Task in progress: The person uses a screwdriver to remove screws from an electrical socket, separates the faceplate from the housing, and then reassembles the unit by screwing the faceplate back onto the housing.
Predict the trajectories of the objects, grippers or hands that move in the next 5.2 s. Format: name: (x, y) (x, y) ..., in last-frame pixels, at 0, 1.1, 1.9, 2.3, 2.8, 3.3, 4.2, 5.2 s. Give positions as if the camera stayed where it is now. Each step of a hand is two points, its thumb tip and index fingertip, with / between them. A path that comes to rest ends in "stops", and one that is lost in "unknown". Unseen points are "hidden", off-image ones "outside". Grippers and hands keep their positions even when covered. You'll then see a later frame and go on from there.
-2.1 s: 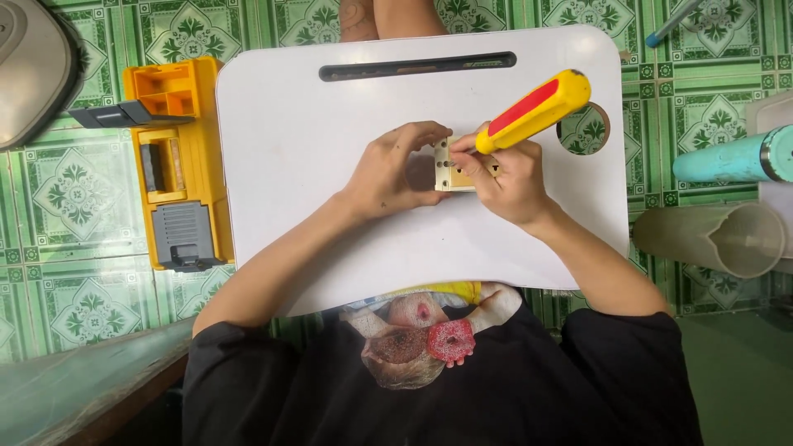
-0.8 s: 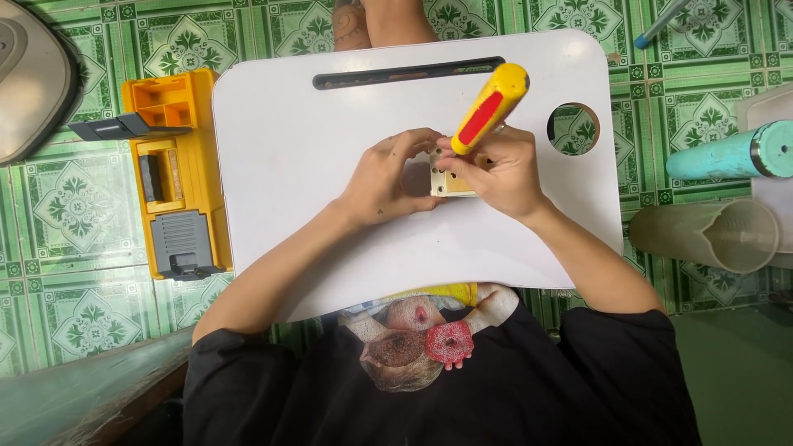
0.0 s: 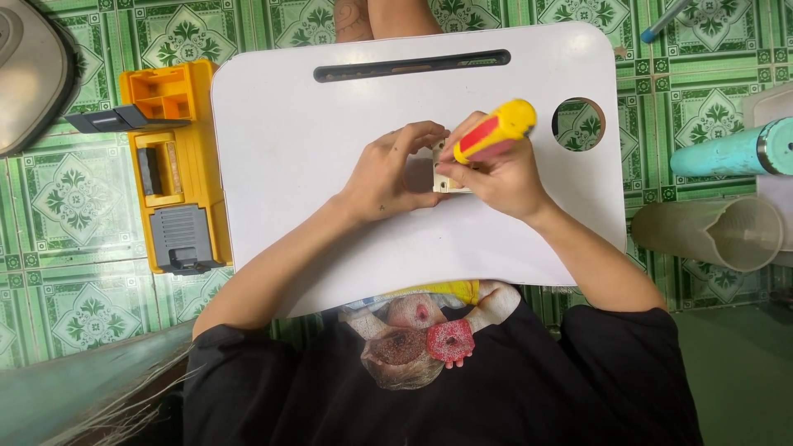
yellow and red screwdriver: (488, 136) (468, 146) (658, 82) (601, 54) (528, 55) (522, 44) stops
cream and yellow socket faceplate: (449, 173) (451, 177) (465, 133) (409, 82) (419, 98) stops
left hand: (447, 197)/(440, 130) (449, 195)/(440, 132) (439, 172)/(419, 115) (391, 119)/(360, 67) (401, 131)/(385, 76) (401, 139)/(389, 72) stops
right hand: (439, 163)/(442, 154) (447, 160)/(458, 168) (575, 85)/(567, 87) (549, 62)/(554, 38) (504, 77)/(508, 53) stops

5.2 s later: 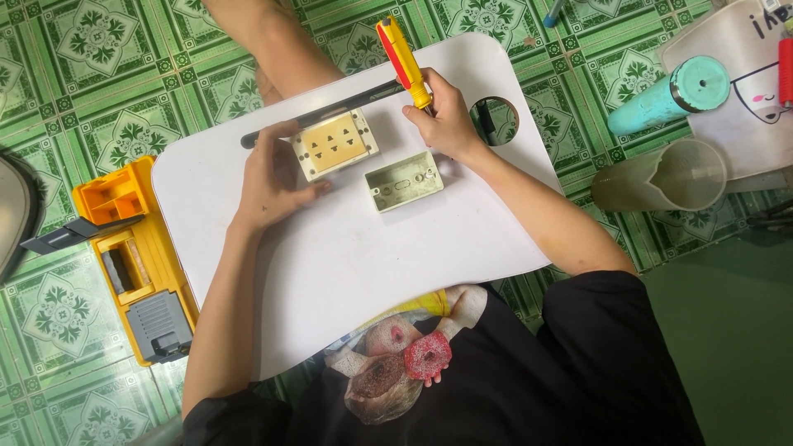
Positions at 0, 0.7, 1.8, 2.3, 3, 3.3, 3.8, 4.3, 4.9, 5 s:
left hand: (328, 184)/(298, 131) (327, 184)/(297, 127) (325, 187)/(303, 134) (327, 187)/(307, 135) (329, 187)/(307, 134) (329, 187)/(308, 135) (327, 178)/(314, 136) (305, 156)/(296, 154) (297, 150)/(295, 157) (299, 151)/(297, 155)
right hand: (405, 106)/(402, 85) (405, 105)/(402, 83) (413, 87)/(400, 85) stops

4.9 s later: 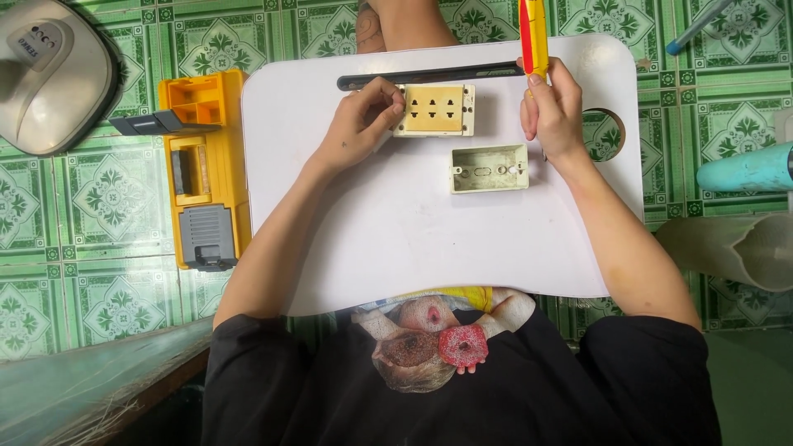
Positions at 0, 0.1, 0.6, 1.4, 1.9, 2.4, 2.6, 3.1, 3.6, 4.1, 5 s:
yellow and red screwdriver: (534, 52) (534, 53) (535, 55) (543, 49) (551, 54) (524, 82) (517, 88) (529, 93) (532, 92) (533, 100) (576, 99)
cream and yellow socket faceplate: (434, 109) (434, 109) (434, 109) (432, 111) (417, 100) (410, 104) (410, 104) (423, 103) (418, 103) (424, 118) (459, 142)
cream socket housing box: (488, 168) (488, 168) (488, 168) (488, 168) (488, 168) (479, 182) (473, 192) (483, 192) stops
left hand: (400, 104)/(395, 111) (401, 105)/(397, 110) (397, 106)/(401, 93) (418, 145)/(400, 61) (426, 155)/(421, 89) (452, 203)/(471, 164) (450, 222)/(469, 173) (428, 136)/(423, 98) (414, 131)/(420, 89) (431, 142)/(427, 98) (441, 176)/(450, 125)
right hand: (533, 75)/(517, 69) (532, 76)/(517, 70) (532, 76)/(516, 69) (533, 75)/(520, 74) (536, 75)/(521, 72) (514, 104)/(528, 85) (512, 109)/(524, 91) (508, 109)/(518, 90) (506, 110)/(519, 88) (489, 122)/(512, 74) (481, 154)/(485, 125)

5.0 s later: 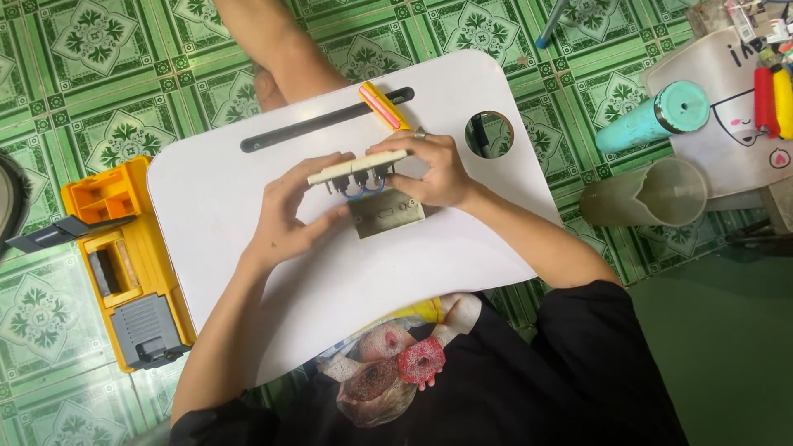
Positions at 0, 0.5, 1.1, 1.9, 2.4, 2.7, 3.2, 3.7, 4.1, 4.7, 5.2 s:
cream and yellow socket faceplate: (358, 171) (362, 167) (367, 175) (356, 216) (355, 216) (352, 215) (400, 118) (396, 126) (393, 127) stops
left hand: (347, 207)/(340, 159) (341, 181)/(336, 151) (344, 191)/(344, 177) (360, 202)/(385, 205) (354, 202)/(392, 212) (353, 200)/(392, 210) (347, 210)/(367, 200) (369, 223)/(392, 210) (377, 217)/(384, 230) (373, 217)/(377, 238) (369, 226)/(376, 240)
right hand: (380, 177)/(373, 151) (377, 169)/(376, 153) (382, 172)/(382, 156) (368, 204)/(370, 201) (368, 197)/(371, 200) (370, 192)/(372, 204) (428, 106)/(417, 111) (424, 112)/(414, 117) (422, 109)/(412, 119) stops

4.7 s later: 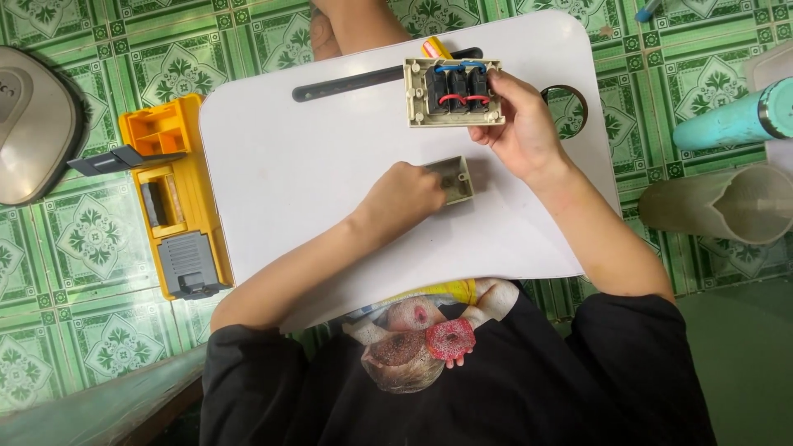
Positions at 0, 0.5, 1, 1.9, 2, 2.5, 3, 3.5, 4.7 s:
left hand: (418, 186)/(418, 209) (412, 195)/(417, 211) (399, 199)/(412, 217) (412, 189)/(417, 203) (412, 193)/(413, 207) (410, 192)/(411, 209) (408, 193)/(408, 210) (411, 197)/(410, 213) (405, 188)/(437, 185)

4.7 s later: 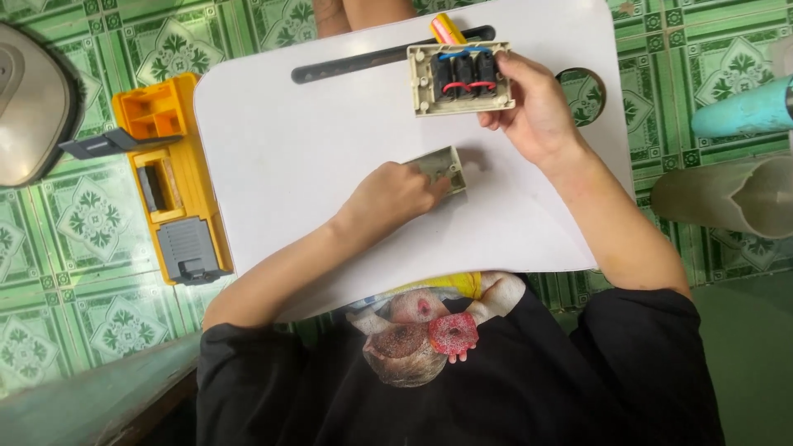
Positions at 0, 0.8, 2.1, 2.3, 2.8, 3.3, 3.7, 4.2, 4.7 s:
cream and yellow socket faceplate: (461, 78) (463, 74) (437, 94) (429, 102) stops
left hand: (407, 178)/(440, 174) (398, 179)/(399, 199) (396, 181)/(401, 201) (398, 181)/(398, 199) (418, 178)/(411, 189) (415, 183)/(413, 193) (424, 180)/(415, 192) (419, 179)/(415, 190) (432, 180)/(435, 181)
right hand: (497, 61)/(479, 67) (501, 55)/(484, 65) (467, 74)/(454, 77) (456, 84)/(445, 82) (454, 85)/(443, 81) (452, 85)/(443, 81) (453, 84)/(446, 87) (452, 86)/(449, 94) (451, 85)/(444, 87)

